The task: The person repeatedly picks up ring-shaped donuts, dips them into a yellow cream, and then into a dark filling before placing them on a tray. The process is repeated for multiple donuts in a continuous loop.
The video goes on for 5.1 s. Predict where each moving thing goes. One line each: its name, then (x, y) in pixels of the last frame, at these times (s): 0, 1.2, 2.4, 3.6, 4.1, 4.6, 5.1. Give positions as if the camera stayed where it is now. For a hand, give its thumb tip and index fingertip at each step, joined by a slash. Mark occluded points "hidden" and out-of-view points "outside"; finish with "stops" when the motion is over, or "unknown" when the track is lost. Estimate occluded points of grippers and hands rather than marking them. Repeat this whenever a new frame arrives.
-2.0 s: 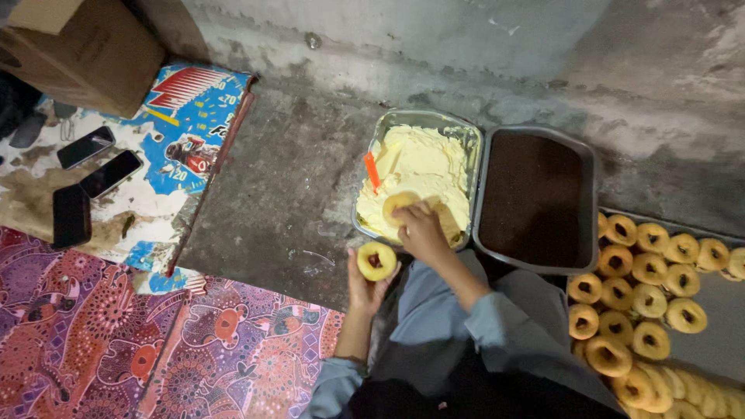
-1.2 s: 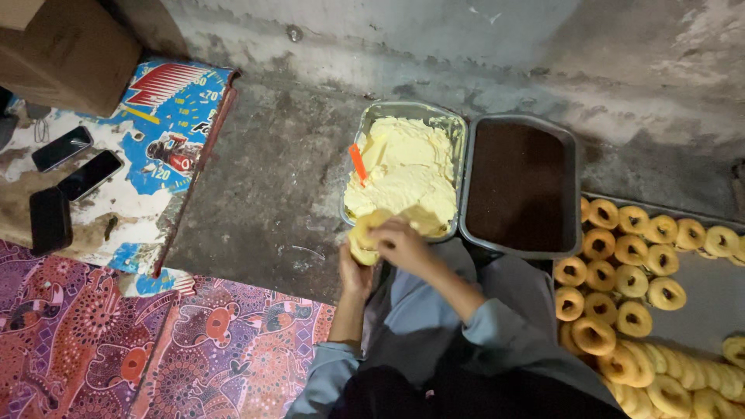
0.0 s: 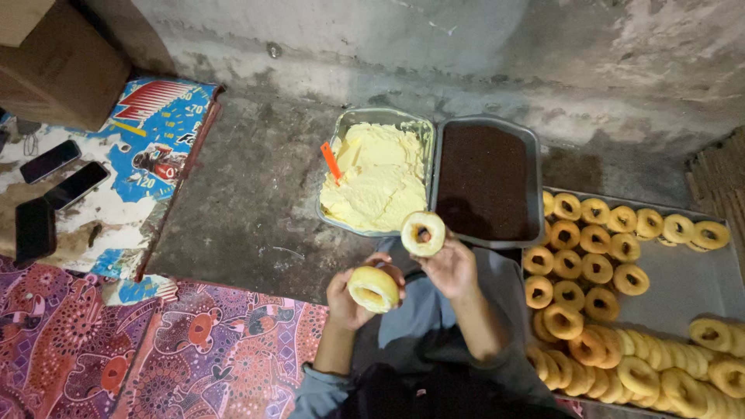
ring donut: (372, 289) (339, 260) (471, 203) (680, 270) hidden hidden hidden
ring donut: (423, 234) (378, 205) (510, 218) (685, 266) (658, 254) stops
ring donut: (710, 334) (710, 334) (710, 334) (710, 334) (710, 334) (705, 309) (460, 239)
ring donut: hidden hidden (740, 341) (740, 341) (740, 341) (631, 309) (489, 267)
left hand: (348, 268)/(389, 259) (318, 261)/(332, 249) (461, 203)/(465, 199) (438, 269)/(433, 241) (445, 263)/(436, 238) (444, 261)/(436, 239) (466, 237)/(475, 230)
right hand: (446, 237)/(436, 227) (379, 215)/(371, 208) (522, 223)/(521, 208) (694, 257)/(692, 260) (689, 266)/(721, 265) (713, 289)/outside (490, 276)/(497, 249)

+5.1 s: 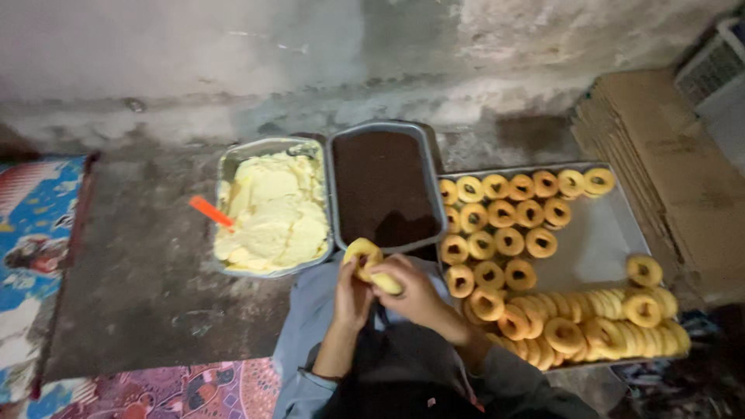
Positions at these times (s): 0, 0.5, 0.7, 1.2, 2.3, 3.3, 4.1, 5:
ring donut: (361, 256) (287, 291) (265, 303) (256, 299) (248, 296) (305, 269) (371, 215) (548, 242)
ring donut: (384, 280) (288, 282) (267, 290) (240, 290) (264, 277) (343, 233) (401, 213) (558, 236)
left hand: (353, 258)/(364, 247) (254, 296)/(282, 281) (227, 303)/(253, 288) (229, 304)/(245, 285) (217, 311)/(233, 292) (283, 278)/(297, 262) (358, 215)/(368, 210) (358, 226)/(355, 216)
right hand: (377, 293)/(376, 266) (290, 302)/(278, 288) (272, 303)/(258, 285) (244, 304)/(228, 295) (260, 296)/(247, 286) (344, 245)/(340, 230) (404, 217)/(405, 202) (564, 233)/(560, 232)

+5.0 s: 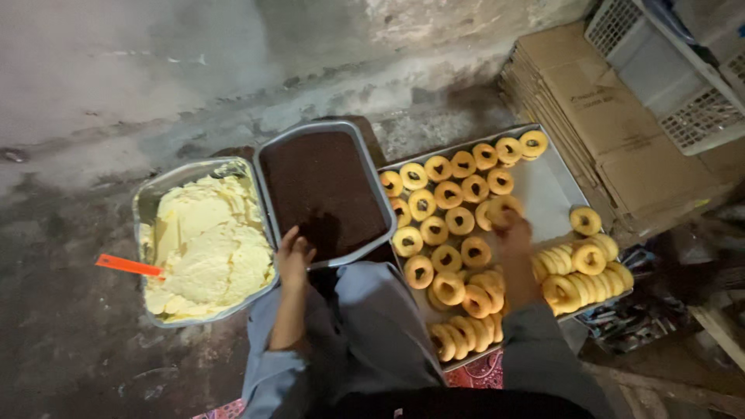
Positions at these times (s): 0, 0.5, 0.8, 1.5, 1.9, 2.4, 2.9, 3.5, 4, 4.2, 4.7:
ring donut: (584, 221) (584, 221) (584, 221) (585, 250) (533, 238) (295, 290) (209, 342) (184, 344) (197, 336) (194, 339) (190, 337)
ring donut: (588, 258) (588, 258) (588, 258) (596, 251) (543, 239) (291, 294) (189, 280) (202, 277) (168, 320) (171, 336) (176, 334)
left hand: (303, 238)/(299, 228) (259, 276)/(255, 264) (264, 275)/(256, 264) (240, 288)/(235, 277) (272, 285)/(274, 276) (271, 294)/(290, 277) (168, 361)/(187, 345) (150, 360)/(159, 338) (145, 351)/(168, 328) (148, 353)/(168, 327) (150, 356)/(169, 325)
right hand: (510, 208)/(506, 207) (512, 200)/(515, 201) (524, 195)/(544, 199) (581, 238)/(602, 237) (535, 230)/(545, 222) (291, 293)/(285, 284) (185, 306)/(173, 297) (193, 296)/(181, 291) (165, 348)/(150, 339) (171, 353)/(152, 350) (171, 357)/(158, 345)

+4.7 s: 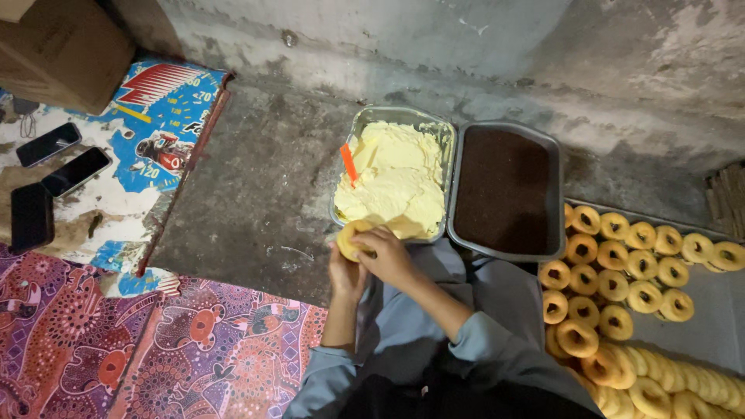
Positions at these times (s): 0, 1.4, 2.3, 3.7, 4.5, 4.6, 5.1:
ring donut: (349, 246) (405, 243) (488, 212) (730, 297) hidden hidden hidden
ring donut: (357, 237) (458, 209) (519, 223) (721, 293) (699, 281) stops
ring donut: (577, 338) (577, 338) (577, 338) (577, 338) (577, 338) (577, 338) (597, 365)
left hand: (331, 241)/(351, 227) (386, 243)/(400, 236) (474, 210)/(486, 210) (574, 283)/(579, 277) (567, 281)/(571, 278) (566, 283)/(571, 278) (549, 288)/(554, 282)
right hand: (359, 252)/(357, 238) (461, 220)/(463, 209) (536, 228)/(538, 216) (742, 290)/outside (680, 272)/(695, 273) (622, 295)/(628, 300) (613, 357)/(630, 353)

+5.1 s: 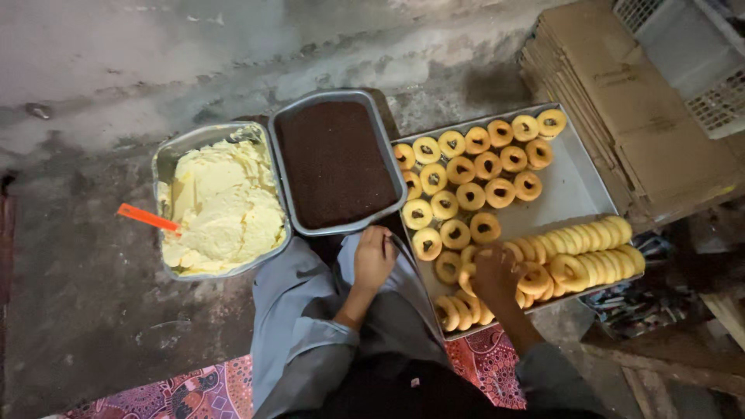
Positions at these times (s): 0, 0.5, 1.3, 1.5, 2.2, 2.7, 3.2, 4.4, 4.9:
ring donut: hidden (371, 301) (207, 317) (184, 316) (192, 305) (191, 310) (204, 303) (316, 171) (319, 180)
ring donut: (471, 278) (379, 288) (211, 307) (189, 284) (199, 243) (204, 246) (192, 286) (359, 180) (358, 186)
left hand: (387, 241)/(387, 234) (350, 268)/(364, 259) (171, 314)/(197, 294) (153, 328)/(175, 305) (172, 318)/(181, 295) (169, 321)/(182, 297) (177, 308)/(195, 287) (321, 176)/(313, 172) (306, 185)/(315, 179)
right hand: (471, 267)/(483, 256) (377, 297)/(377, 276) (207, 336)/(186, 327) (193, 304)/(174, 302) (196, 260)/(177, 252) (202, 262)/(183, 255) (199, 307)/(179, 296) (363, 181)/(361, 168) (367, 191)/(362, 175)

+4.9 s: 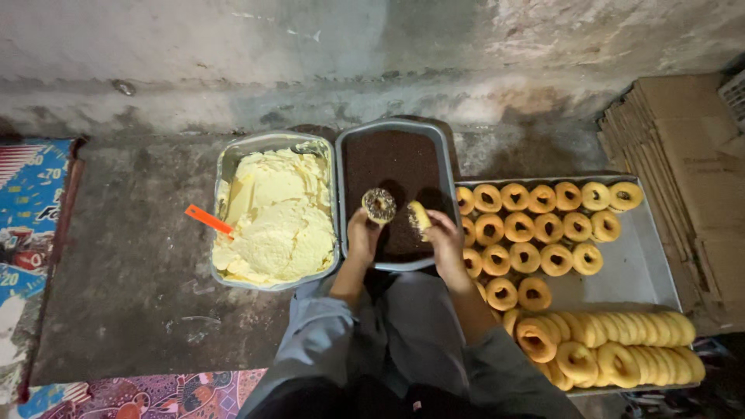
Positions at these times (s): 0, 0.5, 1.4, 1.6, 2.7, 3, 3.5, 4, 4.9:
ring donut: (378, 205) (383, 223) hidden hidden hidden hidden hidden hidden hidden
ring donut: (418, 220) (384, 211) (630, 260) (643, 247) (635, 214) (635, 214) (635, 214) (635, 214) hidden
ring donut: hidden hidden hidden hidden hidden hidden (522, 336) (405, 329) (241, 313)
ring donut: hidden hidden (550, 323) (550, 323) (550, 323) (542, 323) (525, 325) (457, 332) (199, 291)
left hand: (364, 208)/(375, 203) (372, 225)/(382, 214) (489, 295)/(484, 288) (495, 292)/(491, 286) (494, 294)/(488, 290) (483, 295)/(479, 293) (464, 317)/(465, 310) (391, 329)/(398, 315) (210, 320)/(227, 302)
right hand: (429, 229)/(426, 212) (401, 220)/(413, 199) (647, 255)/(637, 253) (656, 240)/(647, 238) (616, 266)/(611, 257) (519, 322)/(529, 314) (528, 328)/(532, 315) (478, 312)/(475, 294) (240, 287)/(228, 278)

